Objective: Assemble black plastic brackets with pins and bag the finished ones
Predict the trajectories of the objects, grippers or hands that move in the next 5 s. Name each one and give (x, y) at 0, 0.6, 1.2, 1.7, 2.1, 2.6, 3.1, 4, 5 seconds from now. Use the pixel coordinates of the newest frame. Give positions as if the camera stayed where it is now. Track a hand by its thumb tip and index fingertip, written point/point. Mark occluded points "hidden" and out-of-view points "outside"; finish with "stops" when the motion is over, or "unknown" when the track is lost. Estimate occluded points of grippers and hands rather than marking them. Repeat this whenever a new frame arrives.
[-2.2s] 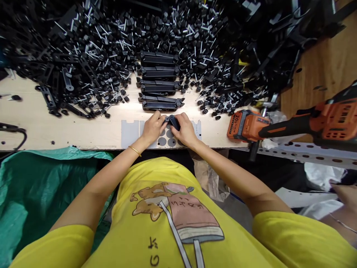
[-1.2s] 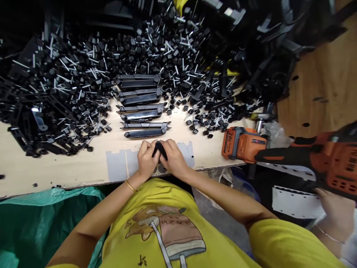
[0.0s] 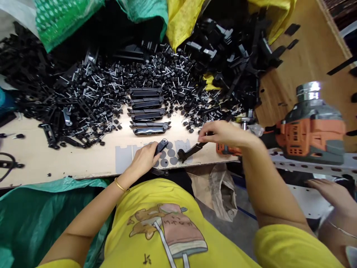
black bracket with ball-tipped link: (158, 149) (159, 153) (162, 166) (161, 170) (160, 164) (152, 148) (153, 149) (154, 148) (149, 149)
black forked bracket arm: (191, 152) (186, 131) (176, 136) (179, 140) (181, 143) (181, 144) (182, 146) (177, 150) (177, 150)
left hand: (159, 153)/(158, 149) (162, 157)/(162, 152) (163, 172)/(165, 166) (161, 175)/(164, 169) (155, 169)/(160, 163) (155, 151)/(158, 144) (156, 150)/(158, 145) (157, 151)/(161, 143) (122, 129)/(126, 126)
right hand: (199, 138)/(201, 140) (177, 141)/(186, 144) (171, 142)/(168, 149) (168, 144)/(165, 154) (174, 145)/(168, 153) (166, 156)/(167, 144) (163, 153)/(164, 146) (183, 127)/(179, 123) (186, 132)/(182, 129)

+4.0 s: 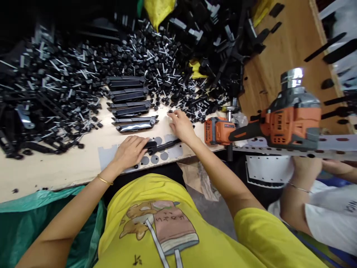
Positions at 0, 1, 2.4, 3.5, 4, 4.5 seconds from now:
black bracket with ball-tipped link: (142, 146) (138, 148) (138, 147) (138, 147) (139, 147) (135, 148)
metal pin with black knob: hidden hidden (106, 148) (114, 150) (118, 151) hidden
left hand: (146, 150)/(150, 141) (103, 128)/(108, 125) (107, 152)/(109, 145) (114, 152)/(114, 148) (120, 152)/(121, 148) (117, 156)/(115, 141)
right hand: (172, 121)/(167, 117) (175, 126)/(171, 124) (155, 148)/(152, 146) (155, 148)/(152, 147) (154, 149)/(151, 147) (138, 157)/(126, 148)

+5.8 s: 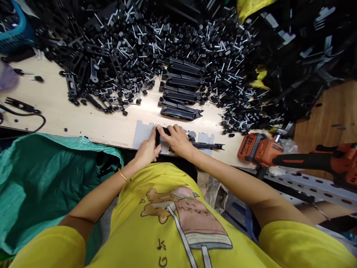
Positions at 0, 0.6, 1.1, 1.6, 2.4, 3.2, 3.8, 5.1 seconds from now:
black bracket with ball-tipped link: (166, 134) (168, 134) (168, 132) (169, 132) (187, 153) (186, 152) (185, 165) (193, 151)
black forked bracket arm: (204, 146) (205, 147) (205, 148) (205, 146) (227, 133) (224, 127) (222, 131) (227, 132)
left hand: (165, 147)/(158, 129) (164, 143)/(157, 124) (160, 144)/(156, 124) (157, 137)/(157, 120) (180, 156)/(178, 152) (190, 159)/(184, 156) (185, 151)/(187, 148) (144, 99)/(146, 92)
right hand: (167, 137)/(157, 129) (171, 133)/(161, 119) (168, 135)/(157, 125) (168, 133)/(156, 124) (219, 136)/(204, 140) (213, 126)/(201, 140) (207, 137)/(195, 149) (222, 126)/(213, 136)

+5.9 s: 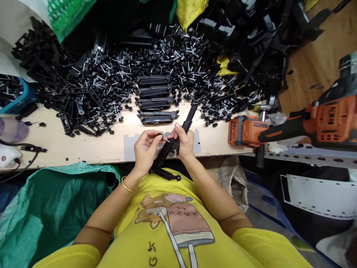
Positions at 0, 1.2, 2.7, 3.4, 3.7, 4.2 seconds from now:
black bracket with ball-tipped link: (162, 156) (162, 152) (157, 157) (158, 137) (161, 165) (159, 190)
black forked bracket arm: (187, 125) (175, 126) (177, 122) (181, 117) (172, 165) (169, 188)
left hand: (162, 136)/(159, 134) (170, 156)/(166, 162) (156, 137)/(168, 145) (159, 144)/(157, 121) (148, 166)/(166, 151) (160, 202)/(164, 184)
right hand: (176, 123)/(175, 138) (165, 125)/(169, 139) (164, 124)/(165, 139) (181, 129)/(193, 114) (181, 165)/(183, 159) (169, 201)/(182, 197)

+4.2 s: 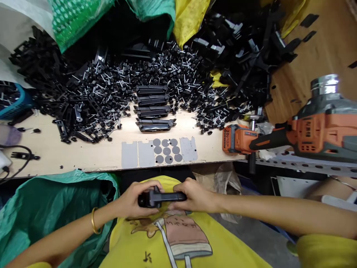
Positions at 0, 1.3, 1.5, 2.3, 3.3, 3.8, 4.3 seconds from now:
black bracket with ball-tipped link: (159, 198) (152, 140) stops
black forked bracket arm: (169, 197) (157, 137) stops
orange cordless impact driver: (274, 138) (276, 139) (272, 135) (155, 85) (160, 90) (164, 102) (167, 114)
left hand: (159, 211)/(164, 193) (173, 148)/(174, 132) (174, 120)/(168, 104) (169, 109)/(161, 103) (168, 112)/(167, 111) (171, 122)/(167, 120) (175, 126)/(169, 127)
right hand: (168, 210)/(181, 205) (270, 144)/(282, 128) (266, 126)/(269, 120) (143, 97)/(145, 94) (148, 105)/(145, 103) unknown

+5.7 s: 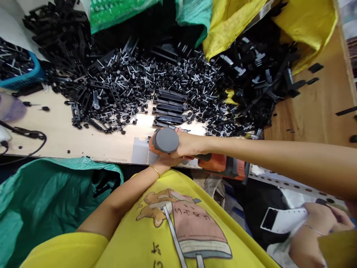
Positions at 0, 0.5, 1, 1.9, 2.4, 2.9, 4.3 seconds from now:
orange cordless impact driver: hidden (235, 108) (228, 93) (229, 108) (230, 120) (236, 140) hidden
left hand: (186, 151)/(183, 138) (176, 107)/(175, 94) (178, 102)/(175, 92) (178, 103)/(177, 92) (175, 113)/(177, 100) (177, 123)/(178, 111) (176, 140)/(177, 126)

